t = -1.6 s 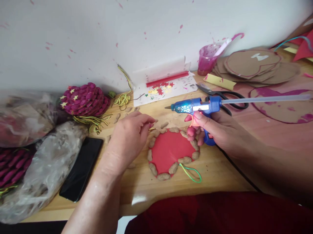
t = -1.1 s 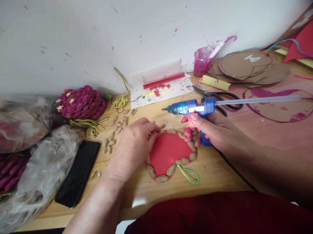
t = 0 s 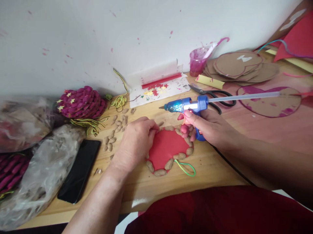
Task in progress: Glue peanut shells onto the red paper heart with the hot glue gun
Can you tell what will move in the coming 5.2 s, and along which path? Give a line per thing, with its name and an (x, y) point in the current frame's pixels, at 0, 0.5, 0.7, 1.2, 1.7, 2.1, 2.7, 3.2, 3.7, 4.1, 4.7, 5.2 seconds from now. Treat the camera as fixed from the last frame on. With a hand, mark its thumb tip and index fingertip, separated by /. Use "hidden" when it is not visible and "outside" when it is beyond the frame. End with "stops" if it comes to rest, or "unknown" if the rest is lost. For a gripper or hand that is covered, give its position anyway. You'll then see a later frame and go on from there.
left hand: (153, 129)/(158, 131) (149, 127)/(154, 124) (152, 130)/(160, 128) (154, 130)/(162, 131) (154, 129)/(161, 132) (154, 130)/(161, 132) (153, 130)/(161, 132) (153, 130)/(161, 133) (154, 127)/(159, 126) (155, 128)/(160, 129) stops

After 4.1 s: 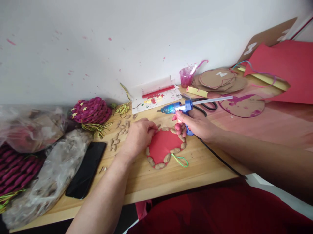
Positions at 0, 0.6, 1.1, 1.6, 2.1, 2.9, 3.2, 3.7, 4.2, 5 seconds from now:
blue hot glue gun: (180, 109) (180, 109) (179, 109) (189, 99) (185, 103) (182, 104) (184, 103) (187, 99) (188, 98) (192, 96)
red paper heart edged with peanut shells: (164, 146) (164, 146) (164, 146) (164, 146) (167, 138) (169, 138) (172, 139) (173, 136) (173, 135) (172, 130)
left hand: (153, 129)/(157, 131) (153, 129)/(157, 131) (152, 129)/(157, 131) (154, 125)/(154, 125) (150, 125)/(151, 124) (148, 122)/(146, 123) (151, 132)/(154, 133) (145, 126)/(145, 126) (153, 127)/(158, 123) (155, 136)/(155, 130)
right hand: (174, 110)/(175, 120) (173, 111)/(175, 120) (173, 111)/(174, 120) (181, 98)/(181, 110) (179, 104)/(178, 115) (176, 108)/(178, 116) (178, 106)/(180, 114) (180, 104)/(181, 111) (181, 101)/(183, 110) (182, 98)/(187, 109)

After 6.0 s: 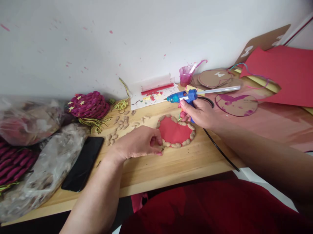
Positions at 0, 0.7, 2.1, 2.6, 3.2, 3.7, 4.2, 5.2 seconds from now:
left hand: (162, 154)/(159, 147) (153, 144)/(156, 146) (140, 117)/(137, 120) (124, 104)/(121, 109) (119, 97)/(110, 104) (122, 97)/(114, 103) (103, 93)/(92, 102) (117, 99)/(108, 102)
right hand: (179, 100)/(181, 108) (177, 103)/(179, 111) (178, 101)/(180, 109) (178, 102)/(180, 111) (180, 100)/(180, 110) (182, 96)/(181, 107) stops

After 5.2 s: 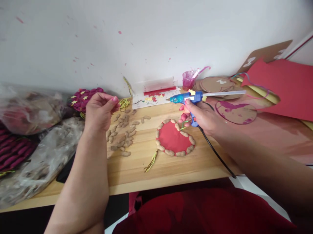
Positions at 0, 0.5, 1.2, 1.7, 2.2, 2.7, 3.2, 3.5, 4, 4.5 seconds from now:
left hand: (121, 97)/(112, 99) (114, 93)/(106, 100) (114, 92)/(106, 99) (120, 95)/(112, 100) (122, 98)/(117, 97) (120, 99)/(115, 95) (124, 101)/(119, 98) (127, 102)/(125, 98) (129, 99)/(128, 109) (122, 99)/(118, 105)

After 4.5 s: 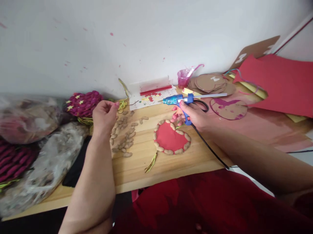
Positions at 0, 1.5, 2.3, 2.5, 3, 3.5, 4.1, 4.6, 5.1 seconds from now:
left hand: (119, 102)/(115, 108) (127, 114)/(132, 112) (115, 110)/(118, 108) (118, 110)/(117, 114) (125, 118)/(128, 113) (112, 115)/(113, 115) (128, 119)/(130, 118) (133, 120)/(132, 119) (128, 111)/(128, 114)

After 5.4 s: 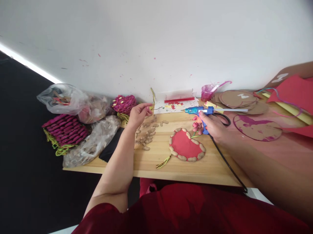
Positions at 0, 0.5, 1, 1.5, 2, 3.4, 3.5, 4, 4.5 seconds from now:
peanut shell: (146, 148) (148, 147) (151, 148) (154, 149) (160, 139) (160, 134) stops
left hand: (150, 106)/(152, 106) (145, 145)/(148, 144) (153, 154)/(154, 150) (151, 152)/(151, 149) (155, 142)/(156, 142) (131, 147)/(132, 147) (127, 148)/(128, 148) (114, 149)/(117, 146) (121, 140)/(123, 138)

